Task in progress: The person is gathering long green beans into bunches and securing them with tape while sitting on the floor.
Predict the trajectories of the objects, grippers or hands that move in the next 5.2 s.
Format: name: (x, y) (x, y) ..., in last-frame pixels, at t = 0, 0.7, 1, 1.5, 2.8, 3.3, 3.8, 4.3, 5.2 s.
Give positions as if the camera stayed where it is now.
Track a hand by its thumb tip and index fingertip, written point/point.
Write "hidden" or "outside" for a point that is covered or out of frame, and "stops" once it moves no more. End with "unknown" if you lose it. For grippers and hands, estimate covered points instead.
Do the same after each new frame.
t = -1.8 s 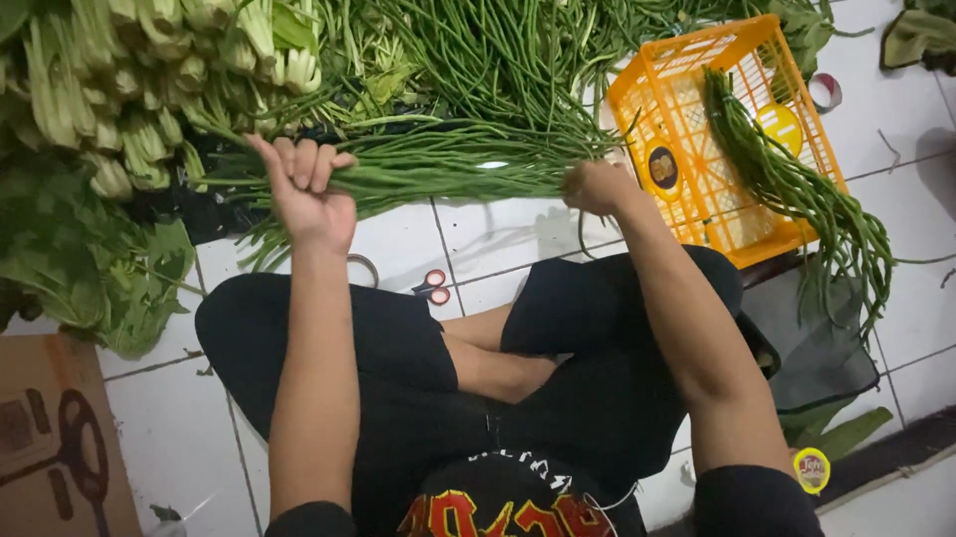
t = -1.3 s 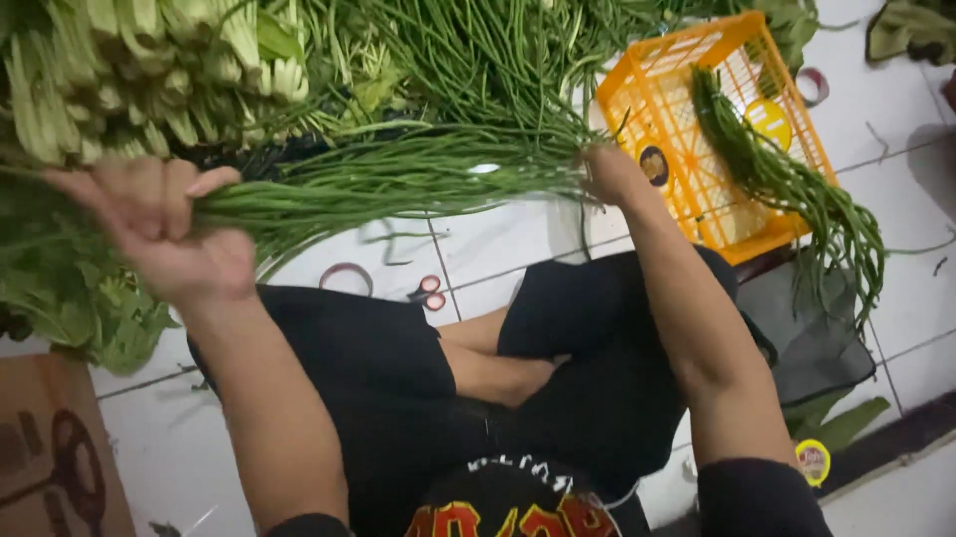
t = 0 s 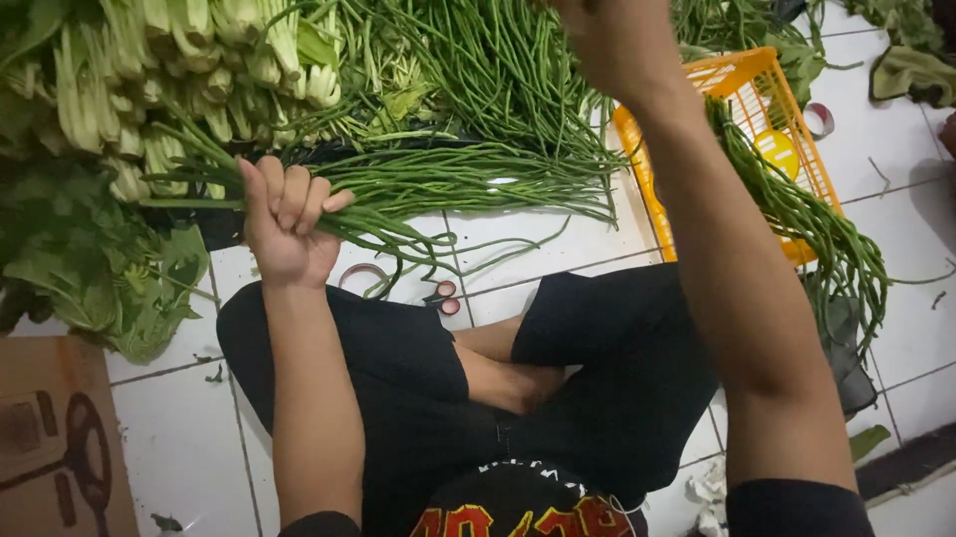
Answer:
bunch of long green beans: (358, 225) (377, 222) (410, 228) (502, 210) (480, 256) (476, 257) (478, 255) (476, 259) (476, 248)
left hand: (236, 166)/(270, 212) (259, 168)/(294, 212) (281, 173)/(317, 210) (401, 167)/(423, 207) (469, 198)/(491, 219) (447, 194)/(463, 201) (430, 187)/(434, 171) (457, 193)/(469, 202) (436, 182)/(446, 178)
right hand: (555, 7)/(566, 2) (478, 96)/(507, 75) (418, 294)/(418, 274) (572, 240)/(587, 228) (475, 215)/(469, 213) (466, 223)/(473, 224) (463, 224)/(471, 224) (470, 214)/(478, 218) (469, 221)/(474, 208)

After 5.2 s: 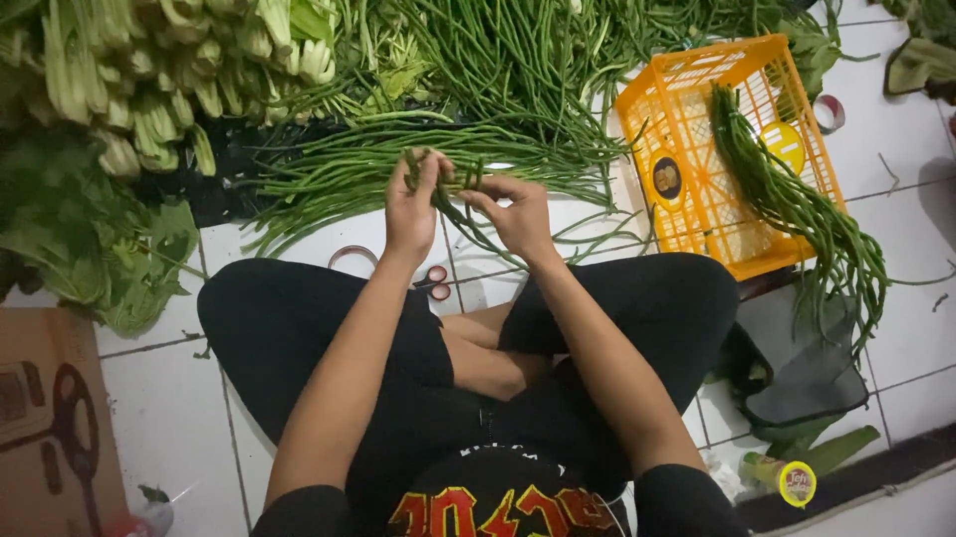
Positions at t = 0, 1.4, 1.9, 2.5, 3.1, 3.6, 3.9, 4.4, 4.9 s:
bunch of long green beans: (469, 227) hidden (546, 219) (577, 264) (566, 262) (523, 260) (507, 260) (575, 293) (575, 293)
roll of green tape: (353, 265) (353, 265) (353, 265) (353, 265) (353, 265) (353, 265) (353, 265) (361, 283) (368, 275)
small pink-handled scissors: (432, 283) (432, 283) (432, 283) (432, 283) (432, 283) (432, 283) (432, 283) (432, 283) (443, 302)
left hand: (431, 157)/(441, 153) (403, 150)/(420, 190) (319, 145)/(353, 179) (361, 146)/(364, 186) (394, 173)/(394, 204) (373, 192)/(375, 211) (365, 187)/(339, 196) (368, 275)/(336, 268) (360, 268)/(354, 266)
right hand: (464, 199)/(469, 186) (435, 262)/(434, 208) (576, 209)/(589, 192) (561, 258)/(575, 247) (589, 251)/(592, 241) (563, 242)/(558, 223) (538, 244)/(525, 227) (457, 301)/(442, 288) (458, 312)/(455, 303)

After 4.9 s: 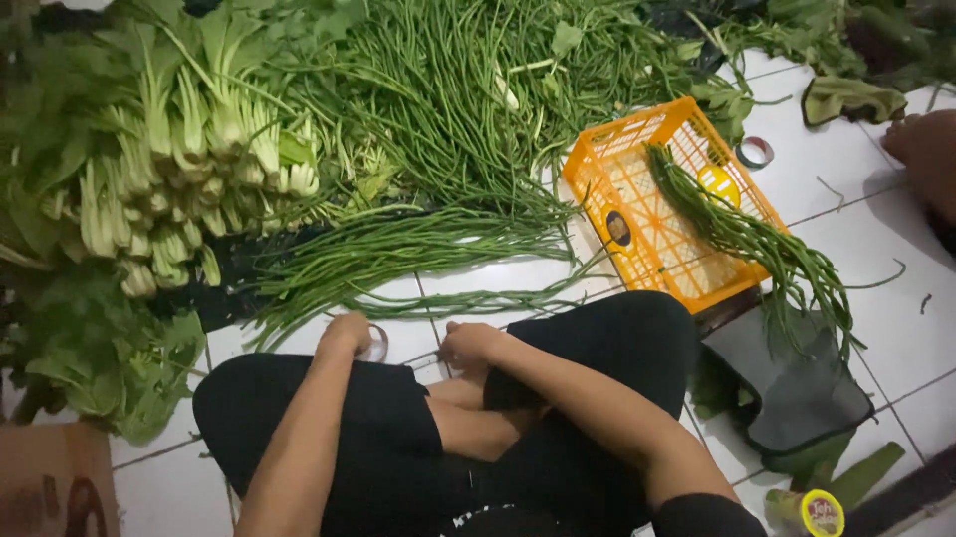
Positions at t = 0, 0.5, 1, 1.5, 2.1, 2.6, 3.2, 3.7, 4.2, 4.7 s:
roll of green tape: (367, 343) (425, 307) (442, 263) (437, 251) (446, 242) (456, 236) (461, 221) (483, 193) (445, 251) (440, 246)
small pink-handled scissors: (435, 357) (449, 341) stops
left hand: (364, 340)/(359, 340) (432, 300)/(431, 300) (454, 306)/(422, 235) (442, 278)/(431, 248) (456, 268)/(436, 238) (455, 253)/(421, 201) (612, 445)/(642, 362) (539, 348)/(536, 360) (457, 291)/(432, 219) (455, 274)/(421, 221)
right hand: (451, 365)/(448, 358) (446, 300)/(428, 276) (460, 267)/(459, 239) (446, 280)/(458, 228) (463, 265)/(466, 225) (465, 260)/(470, 220) (475, 252)/(472, 213) (488, 238)/(497, 173) (458, 293)/(454, 226) (457, 274)/(462, 227)

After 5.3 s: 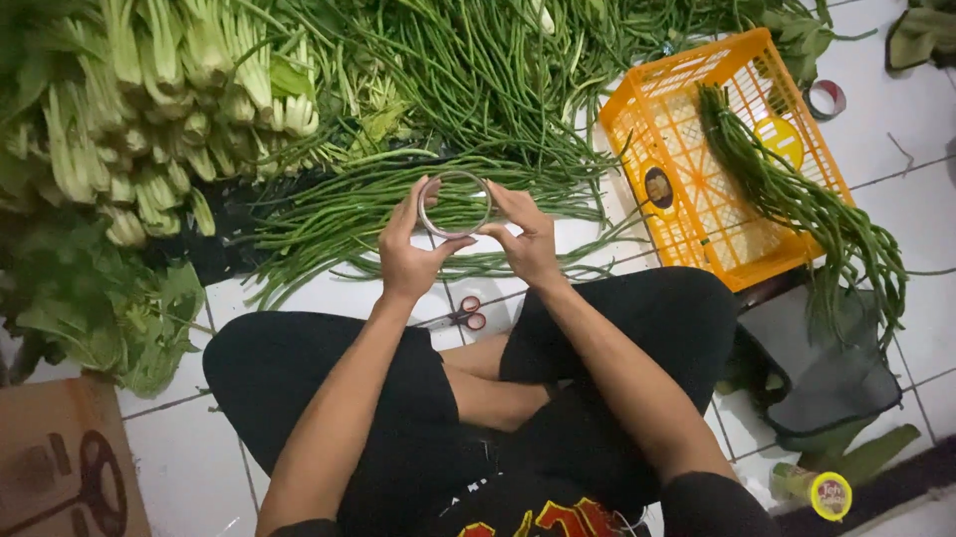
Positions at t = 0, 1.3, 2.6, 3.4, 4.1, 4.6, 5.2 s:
roll of green tape: (454, 204) (453, 218) (451, 214) (473, 236) (473, 233) (471, 239) (475, 244)
left hand: (477, 239)/(426, 176) (463, 250)/(434, 182) (464, 243)/(434, 182) (484, 267)/(457, 206) stops
right hand: (473, 230)/(487, 184) (476, 232)/(477, 186) (484, 217)/(482, 188) (474, 217)/(486, 215) (481, 213)/(486, 200) (481, 206)/(490, 196) (485, 211)/(494, 194)

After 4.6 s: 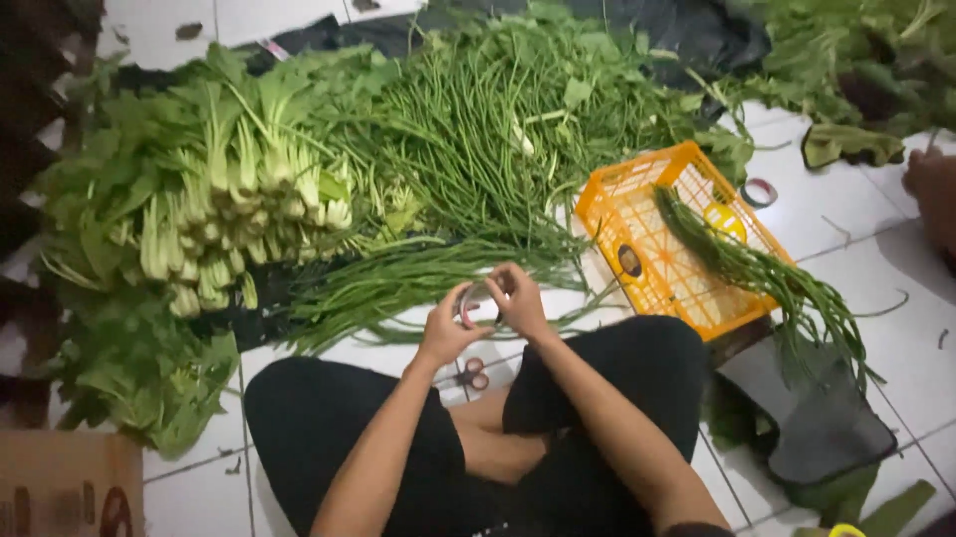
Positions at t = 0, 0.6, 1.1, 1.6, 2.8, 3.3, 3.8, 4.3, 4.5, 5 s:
roll of green tape: (478, 306) (482, 309) (476, 305) (478, 304) (469, 299) (472, 302) (475, 299) (478, 331) (477, 325) (459, 313)
left hand: (490, 330)/(467, 280) (486, 329)/(470, 279) (496, 330)/(474, 279) (492, 327)/(478, 274) (478, 319)/(471, 268) (485, 327)/(472, 278) (489, 329)/(472, 282) (481, 336)/(471, 293) (487, 341)/(470, 291) (472, 341)/(466, 288)
right hand: (485, 279)/(492, 271) (488, 282)/(496, 269) (475, 286)/(478, 273) (473, 288)/(480, 273) (470, 282)/(474, 259) (472, 291)/(471, 274) (471, 294)/(471, 271) (477, 299)/(478, 292) (475, 300)/(476, 287) (481, 303)/(473, 297)

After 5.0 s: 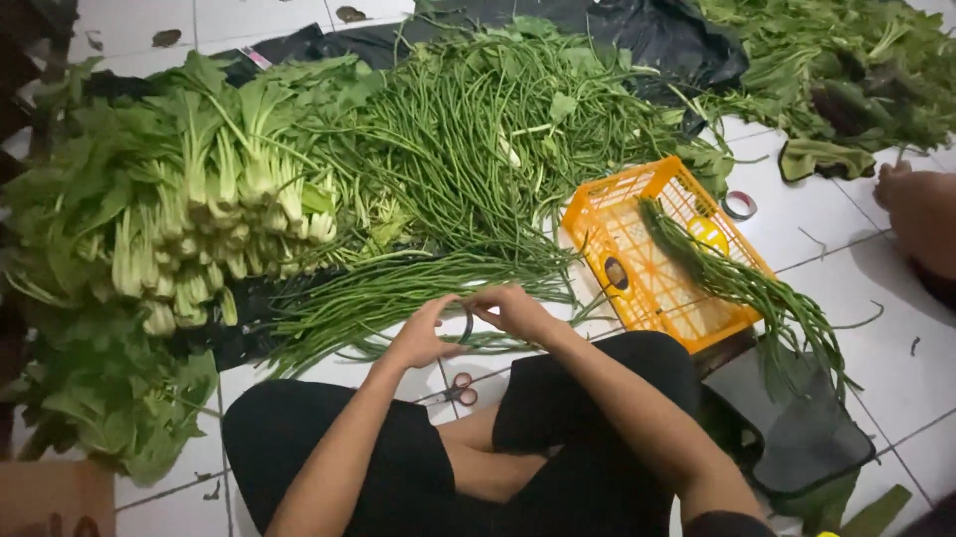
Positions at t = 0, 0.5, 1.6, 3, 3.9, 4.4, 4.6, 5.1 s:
roll of green tape: (453, 322) (458, 323) (461, 322) (458, 306) (461, 306) (465, 311) (466, 311) (463, 303)
left hand: (466, 350)/(460, 296) (470, 350)/(464, 298) (472, 350)/(465, 298) (468, 336)/(461, 280) (475, 334)/(465, 280) (478, 338)/(472, 281) (482, 337)/(474, 281) (483, 329)/(466, 283)
right hand: (476, 313)/(468, 307) (474, 310)/(470, 304) (475, 309)/(470, 294) (479, 297)/(467, 272) (477, 289)/(473, 270) (476, 295)/(477, 290) (476, 291)/(478, 291) (484, 274)/(486, 280)

